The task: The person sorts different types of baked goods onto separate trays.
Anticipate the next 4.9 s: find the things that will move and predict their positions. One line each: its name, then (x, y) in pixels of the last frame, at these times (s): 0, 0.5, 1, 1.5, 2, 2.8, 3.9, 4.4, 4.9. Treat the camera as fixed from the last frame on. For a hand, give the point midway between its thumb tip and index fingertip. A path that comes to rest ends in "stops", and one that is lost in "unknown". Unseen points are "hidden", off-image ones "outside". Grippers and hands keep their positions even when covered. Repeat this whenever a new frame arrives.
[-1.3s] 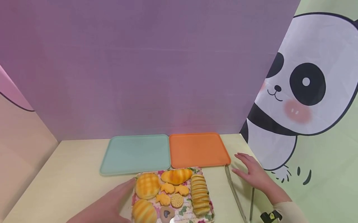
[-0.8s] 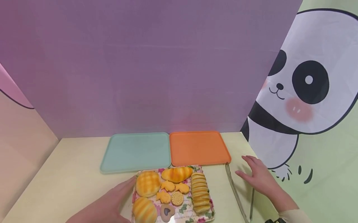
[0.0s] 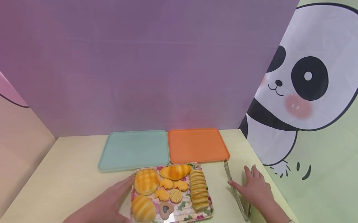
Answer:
metal tongs: (241, 190) (241, 190) (241, 188) (243, 188) (244, 186) (244, 174) (218, 164) (206, 165) (199, 170)
right hand: (231, 173) (233, 175) (236, 177) (237, 178) (237, 183) (237, 169) (209, 161) (197, 165) (191, 169)

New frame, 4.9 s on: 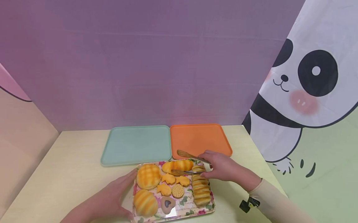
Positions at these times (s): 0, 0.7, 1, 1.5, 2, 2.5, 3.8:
metal tongs: (201, 166) (200, 167) (199, 167) (198, 167) (199, 164) (188, 149) (169, 131)
tapered croissant-shaped bread: (177, 167) (177, 167) (177, 167) (177, 167) (176, 163) (168, 147) (155, 131)
right hand: (193, 165) (193, 166) (193, 166) (191, 167) (192, 164) (182, 150) (165, 132)

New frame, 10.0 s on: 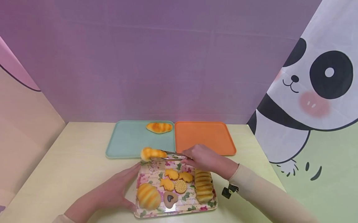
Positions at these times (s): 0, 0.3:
metal tongs: (179, 157) (174, 150)
round crosshatched bun: (153, 154) (150, 146)
right hand: (178, 160) (174, 154)

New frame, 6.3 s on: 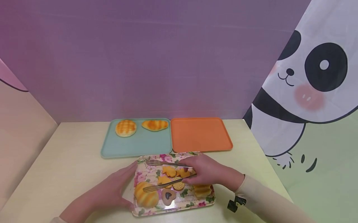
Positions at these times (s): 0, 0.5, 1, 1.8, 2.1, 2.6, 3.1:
metal tongs: (177, 173) (178, 180) (176, 188) (175, 188) (176, 181) (177, 164) (175, 148)
round striped bun: (146, 195) (146, 195) (146, 195) (146, 196) (146, 186) (148, 164) (150, 147)
right hand: (176, 172) (176, 180) (174, 186) (175, 186) (175, 180) (176, 162) (175, 148)

